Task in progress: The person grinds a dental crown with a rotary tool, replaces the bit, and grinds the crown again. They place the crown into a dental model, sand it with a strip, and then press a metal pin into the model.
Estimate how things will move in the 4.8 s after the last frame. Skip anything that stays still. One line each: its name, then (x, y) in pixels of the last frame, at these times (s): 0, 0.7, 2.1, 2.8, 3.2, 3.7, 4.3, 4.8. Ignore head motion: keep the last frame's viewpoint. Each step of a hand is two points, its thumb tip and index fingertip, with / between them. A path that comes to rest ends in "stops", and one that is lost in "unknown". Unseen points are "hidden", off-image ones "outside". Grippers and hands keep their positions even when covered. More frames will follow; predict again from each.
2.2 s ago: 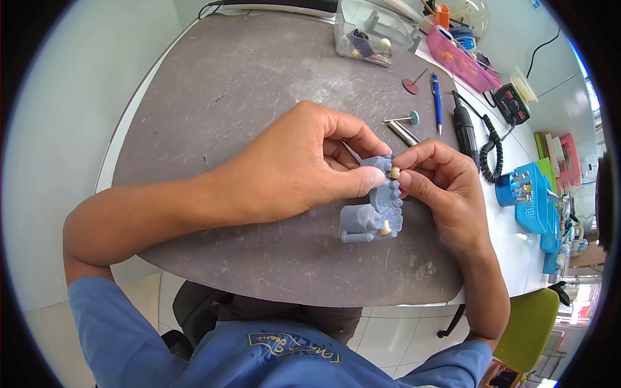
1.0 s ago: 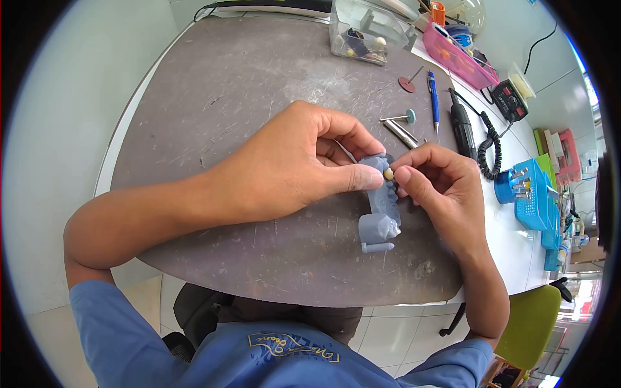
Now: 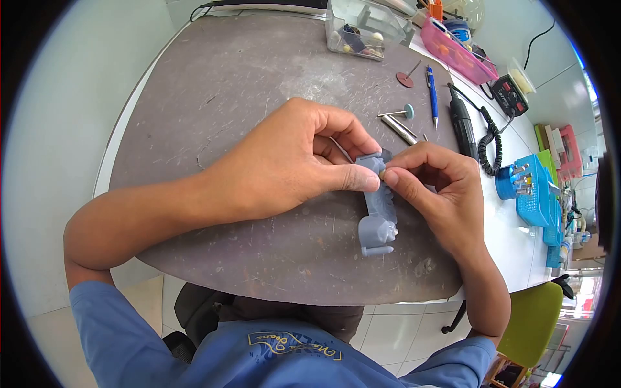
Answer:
blue-gray dental arch model: (378, 206) hidden (406, 178) (396, 203) (399, 205) (346, 160) (347, 170) (342, 167)
ivory molar crown: (382, 175) (384, 171) (388, 147) hidden hidden (373, 182) (373, 179) (376, 174)
small metal pin driver: hidden hidden hidden hidden hidden hidden (503, 185) (412, 173)
right hand: (389, 171)/(388, 169) (391, 167)/(390, 170) (424, 151)/(397, 154) (513, 135)/(510, 128) (547, 170)/(547, 171) (527, 183)/(529, 184) (521, 161)/(520, 146) (416, 180)/(416, 162)

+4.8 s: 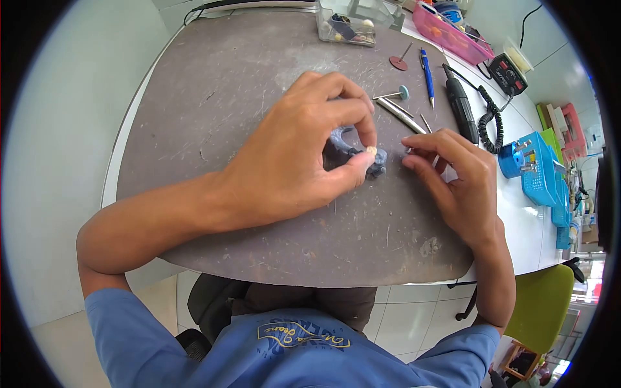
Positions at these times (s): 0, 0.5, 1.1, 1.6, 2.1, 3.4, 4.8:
ivory molar crown: (372, 151) (302, 95) hidden hidden hidden hidden hidden
small metal pin driver: (409, 150) (394, 131) (384, 139) (382, 142) hidden (382, 141) (372, 139)
left hand: (354, 153)/(360, 138) (291, 91)/(289, 80) (336, 155)/(361, 130) (336, 159)/(347, 143) (337, 160)/(348, 137) (340, 162)/(350, 144) (339, 162)/(348, 144)
right hand: (413, 157)/(412, 139) (407, 116)/(408, 95) (395, 129)/(394, 107) (390, 136)/(389, 117) (379, 135)/(410, 136) (387, 142)/(398, 123) (379, 126)/(393, 115)

